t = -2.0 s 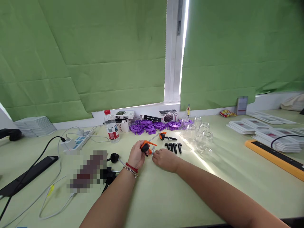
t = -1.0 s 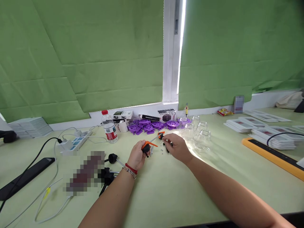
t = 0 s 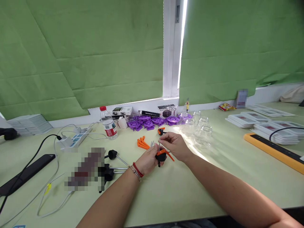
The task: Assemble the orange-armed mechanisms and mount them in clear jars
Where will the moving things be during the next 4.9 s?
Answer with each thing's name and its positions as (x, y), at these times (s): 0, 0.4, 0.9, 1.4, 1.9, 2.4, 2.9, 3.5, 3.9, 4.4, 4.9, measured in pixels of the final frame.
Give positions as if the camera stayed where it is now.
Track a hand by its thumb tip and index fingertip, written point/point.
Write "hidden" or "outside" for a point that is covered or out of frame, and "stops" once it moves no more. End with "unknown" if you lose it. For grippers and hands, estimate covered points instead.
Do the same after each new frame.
black mechanism with orange arm and metal shaft: (161, 156) (157, 155) (152, 146) (152, 144) (149, 144) (145, 141) (142, 140) (145, 141) (145, 142) (147, 144) (147, 144)
black plastic lever: (178, 142) (178, 142) (178, 142) (178, 142) (178, 142) (179, 139) (163, 142) (159, 148) stops
silver screw: (159, 147) (158, 149) (157, 150) (155, 152) (153, 156) (151, 153) (149, 149) hidden hidden hidden hidden
left hand: (158, 142)/(165, 151) (155, 140)/(161, 149) (149, 137)/(153, 140) (149, 138)/(153, 139) (157, 141)/(153, 146) (151, 138)/(149, 142) (148, 136)/(146, 139) (150, 138)/(148, 141) (153, 139)/(149, 142) (156, 151)/(151, 142) (156, 149)/(150, 141)
right hand: (159, 141)/(161, 140) (158, 149)/(156, 152) (159, 146)/(158, 143) (156, 152)/(159, 155) (161, 145)/(163, 151) (179, 141)/(181, 142) (165, 145)/(166, 146) (159, 146)/(159, 150) (157, 149)/(160, 152) (158, 151)/(160, 154) (159, 151)/(161, 155)

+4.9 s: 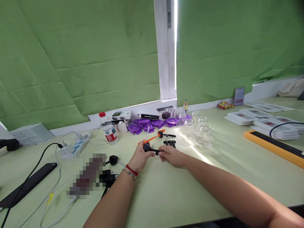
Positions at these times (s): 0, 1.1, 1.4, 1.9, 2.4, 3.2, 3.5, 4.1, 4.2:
black mechanism with orange arm and metal shaft: (147, 148) (148, 145) (147, 142) stops
left hand: (156, 152)/(150, 144) (151, 144)/(146, 138) (149, 144)/(146, 136) (149, 144)/(147, 137) (148, 145)/(152, 137) (149, 145)/(152, 144) (149, 145)/(153, 144) (151, 146)/(155, 147) (150, 147)/(154, 148)
right hand: (159, 154)/(161, 158) (157, 152)/(161, 158) (156, 150)/(156, 158) (156, 155)/(154, 156) (158, 148)/(163, 154) (157, 149)/(159, 153) (157, 149)/(162, 155) (157, 149)/(156, 155) (157, 149)/(156, 155)

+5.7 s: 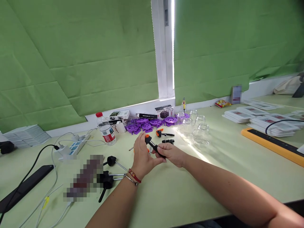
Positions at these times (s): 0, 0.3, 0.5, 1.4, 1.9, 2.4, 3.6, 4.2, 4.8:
black mechanism with orange arm and metal shaft: (148, 139) (149, 140) (150, 142) (154, 146) (154, 148) (153, 146) (155, 160) stops
black plastic lever: (159, 151) (160, 154) (161, 156) (160, 159) (160, 160) (160, 159) (153, 153) stops
left hand: (163, 157)/(147, 134) (165, 160)/(148, 134) (167, 164)/(150, 135) (170, 168)/(154, 138) (167, 165)/(157, 140) (166, 165)/(155, 139) (153, 144)/(157, 153) stops
right hand: (157, 147)/(155, 154) (155, 149)/(155, 157) (155, 149)/(155, 157) (153, 150)/(157, 160) (152, 153)/(156, 161) (152, 152)/(156, 160) (162, 151)/(161, 151) (161, 151)/(161, 152) (161, 149)/(162, 150)

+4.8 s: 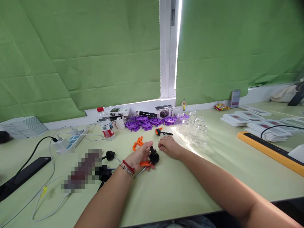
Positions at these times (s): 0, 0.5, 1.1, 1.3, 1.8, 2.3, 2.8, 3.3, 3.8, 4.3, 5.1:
right hand: (160, 147)/(160, 148) (156, 149)/(157, 151) (155, 151)/(156, 152) (155, 153)/(157, 152) (157, 157)/(157, 151) (156, 151)/(156, 152) (158, 155)/(156, 152) (158, 152)/(156, 152) (159, 158)/(157, 151) (158, 156)/(157, 151) (156, 154)/(157, 152)

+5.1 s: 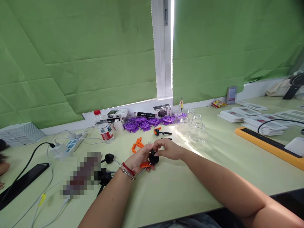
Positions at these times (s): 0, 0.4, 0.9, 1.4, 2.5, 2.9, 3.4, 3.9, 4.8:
black mechanism with orange arm and metal shaft: (153, 159) (153, 159) (153, 158) (153, 158) (152, 158) (151, 153) (145, 139) (149, 131) (149, 135)
black plastic lever: (152, 152) (152, 151) (152, 151) (152, 151) (151, 150) (147, 146) (156, 148) (158, 132) (158, 135)
left hand: (153, 144)/(159, 151) (153, 143)/(159, 150) (153, 143)/(159, 151) (153, 143)/(158, 152) (151, 142)/(157, 153) (144, 137)/(155, 146) (147, 140)/(147, 133) (137, 137)/(132, 132) (146, 141)/(136, 131)
right hand: (155, 155)/(156, 152) (155, 154)/(156, 152) (155, 153)/(157, 152) (156, 155)/(153, 152) (157, 156)/(156, 151) (157, 151)/(158, 149) (154, 143)/(150, 154) (160, 132)/(159, 134) (158, 136)/(159, 136)

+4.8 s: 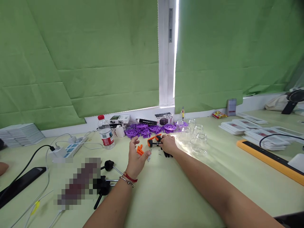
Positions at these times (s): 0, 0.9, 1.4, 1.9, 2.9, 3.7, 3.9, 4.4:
black mechanism with metal shaft: (109, 165) (109, 165) (109, 165) (109, 165) (109, 167) (104, 152) (104, 155) (108, 153)
black mechanism with metal shaft: (104, 186) (104, 186) (104, 186) (104, 186) (104, 188) (113, 169) stops
left hand: (149, 149)/(139, 138) (139, 168)/(163, 188) unknown
right hand: (159, 144)/(160, 144) (144, 175)/(135, 172) (150, 190)/(149, 197) (151, 189)/(144, 192) (132, 199)/(127, 191) (132, 183)/(132, 179) (136, 173)/(135, 171) (143, 159)/(140, 157)

